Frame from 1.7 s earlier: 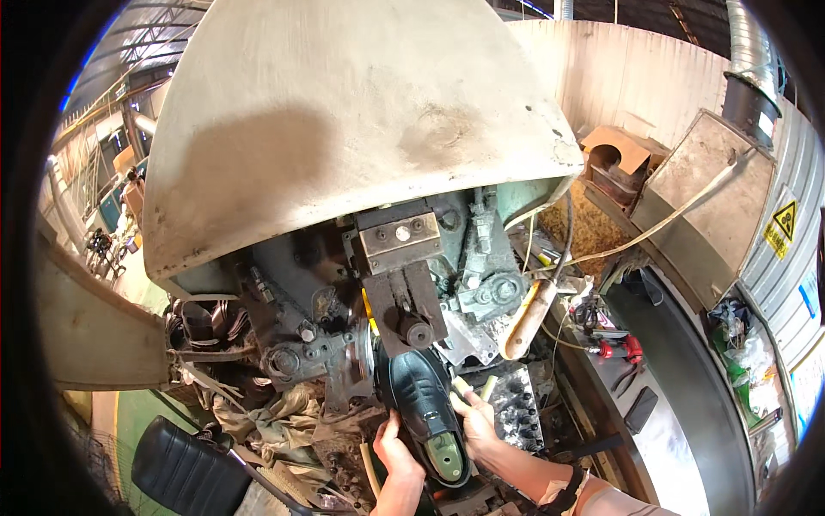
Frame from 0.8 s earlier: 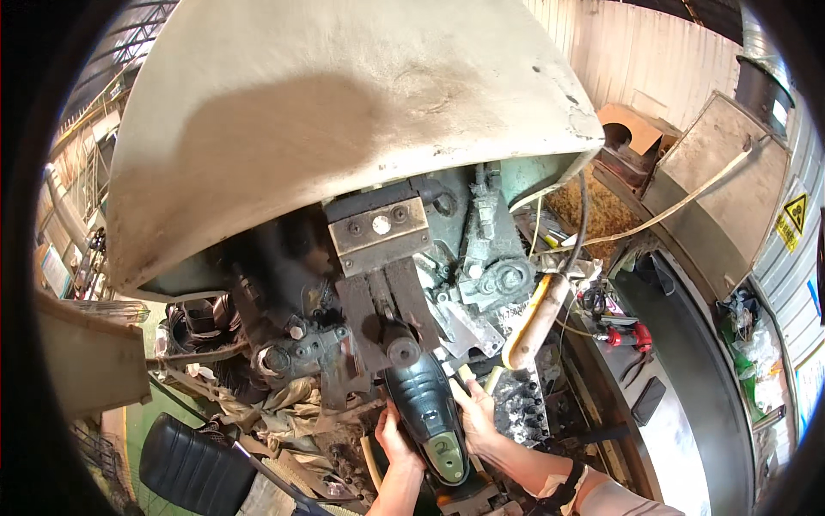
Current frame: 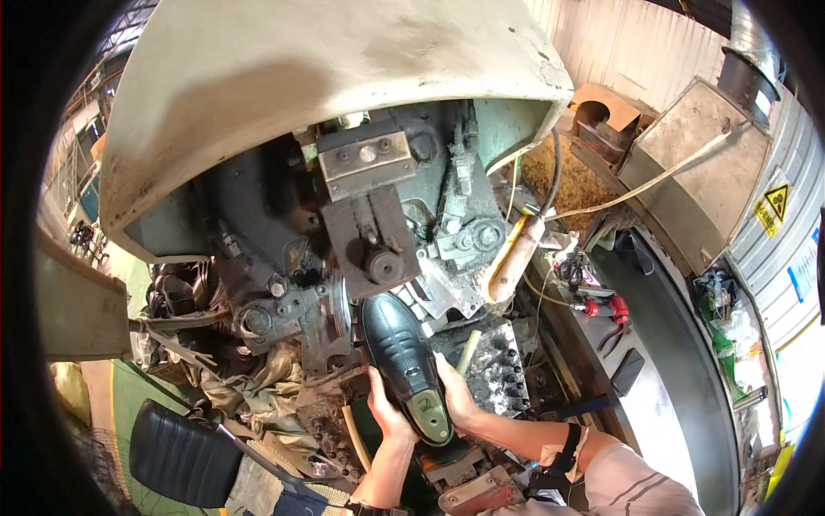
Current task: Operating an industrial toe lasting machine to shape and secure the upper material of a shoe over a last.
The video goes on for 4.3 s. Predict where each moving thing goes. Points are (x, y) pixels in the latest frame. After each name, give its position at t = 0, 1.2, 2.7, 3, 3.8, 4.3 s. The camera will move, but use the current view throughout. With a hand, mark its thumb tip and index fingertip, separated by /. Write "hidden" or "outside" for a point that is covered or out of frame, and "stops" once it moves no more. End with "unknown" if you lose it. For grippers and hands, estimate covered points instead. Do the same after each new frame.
black leather shoe on green last: (404, 365) (418, 388) stops
left hand: (366, 372)/(395, 359) (297, 491)/(298, 471) (577, 456)/(564, 447) (547, 464)/(535, 452) (382, 440)/(358, 430) (374, 443)/(360, 432)
right hand: (440, 359)/(418, 355) outside/(437, 500) (703, 469)/(705, 467) (658, 407)/(670, 393) (423, 435)/(461, 364) (416, 423)/(453, 353)

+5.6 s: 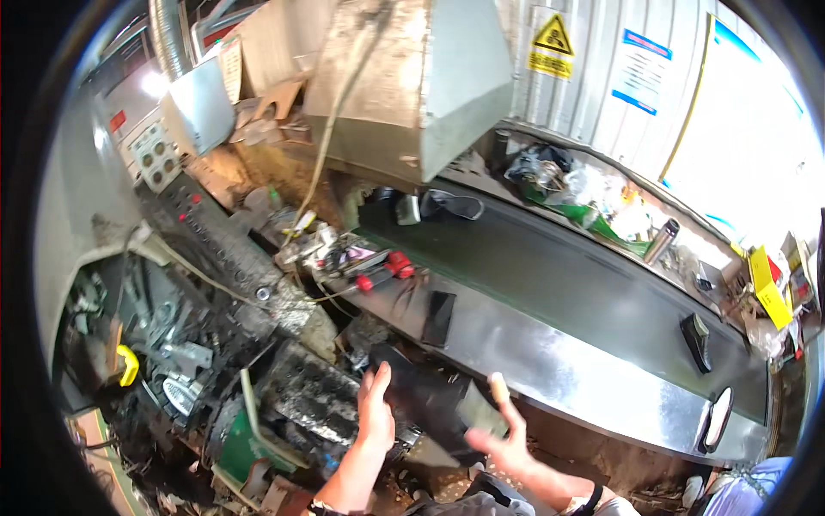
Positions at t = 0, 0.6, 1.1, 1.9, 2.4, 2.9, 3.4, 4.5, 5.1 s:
black leather shoe on green last: (432, 402) (666, 348) stops
black leather loafer upper: (451, 205) (451, 205) (461, 209) (503, 302) (505, 304) (589, 364) (516, 369) (498, 384) (260, 433)
green shoe last: (407, 209) (407, 209) (418, 211) (432, 215) (477, 242) (533, 335) (525, 361) (514, 390) (264, 459)
left hand: (385, 368)/(390, 359) (424, 367)/(420, 353) (451, 221)/(458, 211) (425, 241)/(415, 221) (457, 268)/(467, 248) (527, 395)/(542, 395) (516, 324)/(513, 331) (492, 330)/(479, 333) (180, 390)/(195, 393)
right hand: (472, 431)/(493, 385) (681, 363)/(704, 363) (551, 360)/(562, 342) (535, 331)/(545, 344) (495, 322)/(520, 338) (610, 386)/(611, 380) (512, 435)/(510, 417) (528, 394)/(545, 374) (269, 422)/(265, 418)

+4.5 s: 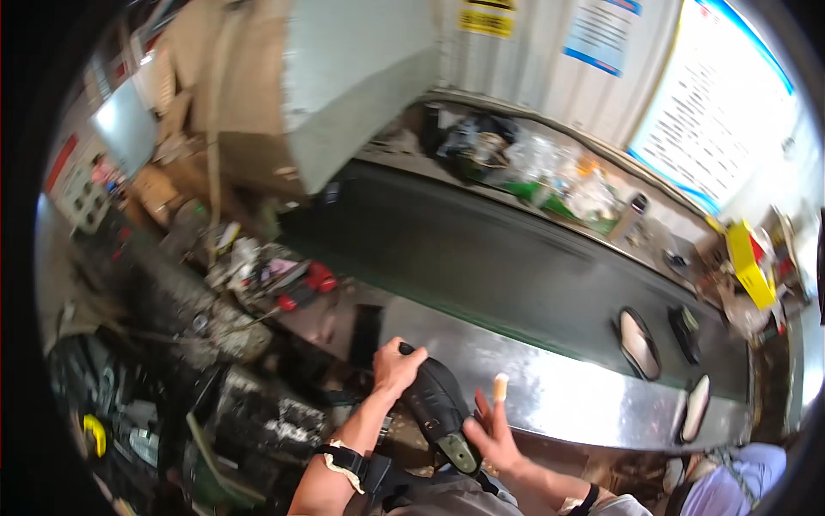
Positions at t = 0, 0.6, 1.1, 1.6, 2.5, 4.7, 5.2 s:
black leather loafer upper: (438, 406) (179, 505) (152, 486) (156, 479) (168, 480) hidden hidden
green shoe last: (447, 428) outside (173, 499) (175, 494) (186, 495) hidden hidden
left hand: (422, 351)/(409, 353) (140, 455)/(153, 454) (166, 488)/(175, 487) (169, 483)/(178, 477) (178, 482)/(185, 478) unknown
right hand: (468, 424)/(490, 394) (215, 477)/(212, 472) (174, 462)/(174, 443) (176, 456)/(176, 441) (180, 450)/(186, 440) (530, 510)/(534, 502) (540, 492)/(544, 483)

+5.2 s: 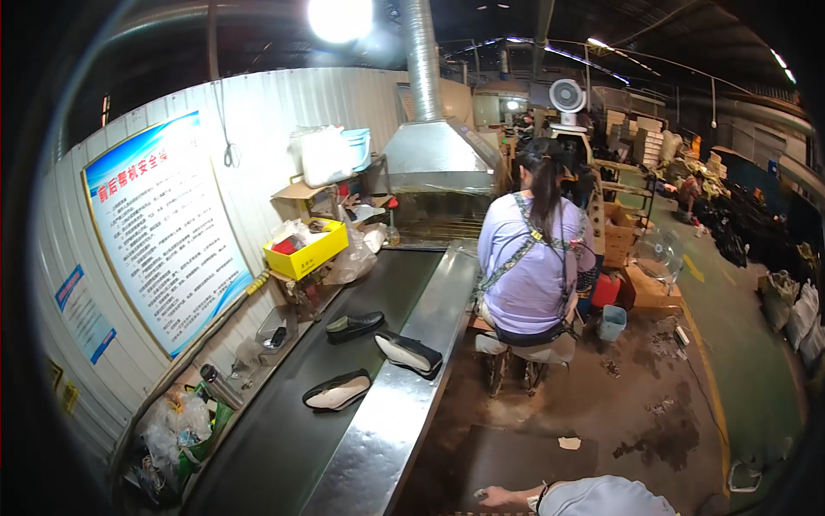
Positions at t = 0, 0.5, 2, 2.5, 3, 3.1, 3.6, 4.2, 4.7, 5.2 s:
black leather loafer upper: hidden hidden hidden hidden (294, 502) (298, 469) (320, 413) stops
green shoe last: hidden hidden hidden hidden (298, 505) (300, 471) (320, 415) stops
black leather loafer upper: outside outside outside outside outside outside outside outside outside (349, 511)
right hand: (479, 504)/(473, 497) outside unknown

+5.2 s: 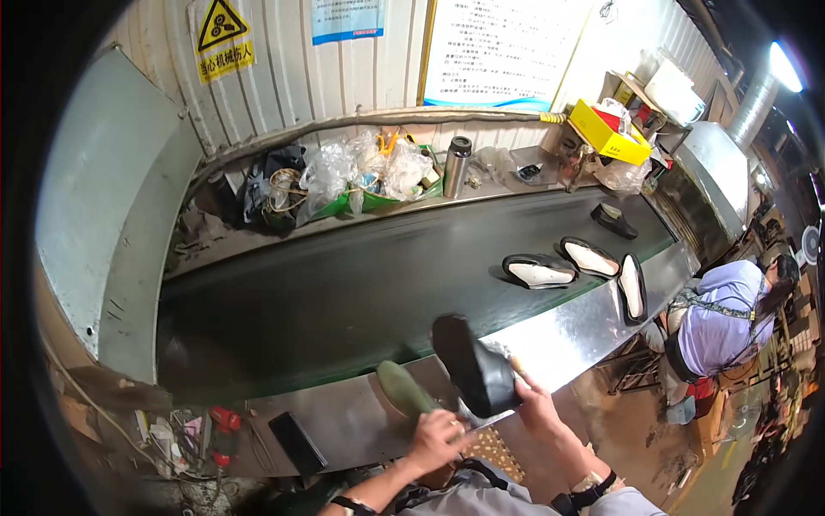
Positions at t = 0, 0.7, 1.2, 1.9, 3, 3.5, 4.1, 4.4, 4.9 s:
black leather loafer upper: (473, 366) (427, 413) (430, 426) outside outside outside outside outside hidden
green shoe last: (410, 393) (447, 424) (454, 438) outside hidden hidden hidden hidden hidden
left hand: (464, 437)/(468, 425) (383, 368)/(378, 375) (398, 390)/(384, 394) unknown
right hand: (517, 378)/(510, 367) (450, 454)/(462, 416) (470, 464)/(464, 426) outside unknown

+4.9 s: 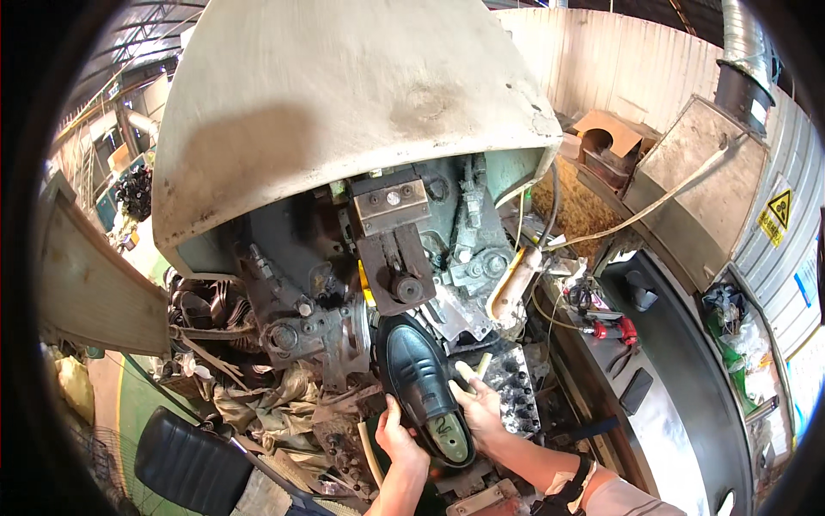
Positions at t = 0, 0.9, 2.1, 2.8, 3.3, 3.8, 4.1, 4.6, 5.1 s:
left hand: (388, 396)/(401, 400) (384, 391)/(399, 393) (329, 443)/(326, 437) (339, 491)/(345, 493) (349, 473)/(353, 475) (355, 470)/(359, 472) (357, 470)/(361, 472) (347, 470)/(350, 471) (404, 423)/(348, 395)
right hand: (451, 385)/(460, 365) (446, 378)/(454, 360) (575, 387)/(582, 367) (632, 475)/(651, 455) (635, 471)/(658, 447) (634, 472)/(656, 447) (635, 470)/(657, 445) (630, 472)/(652, 446) (626, 472)/(650, 448)

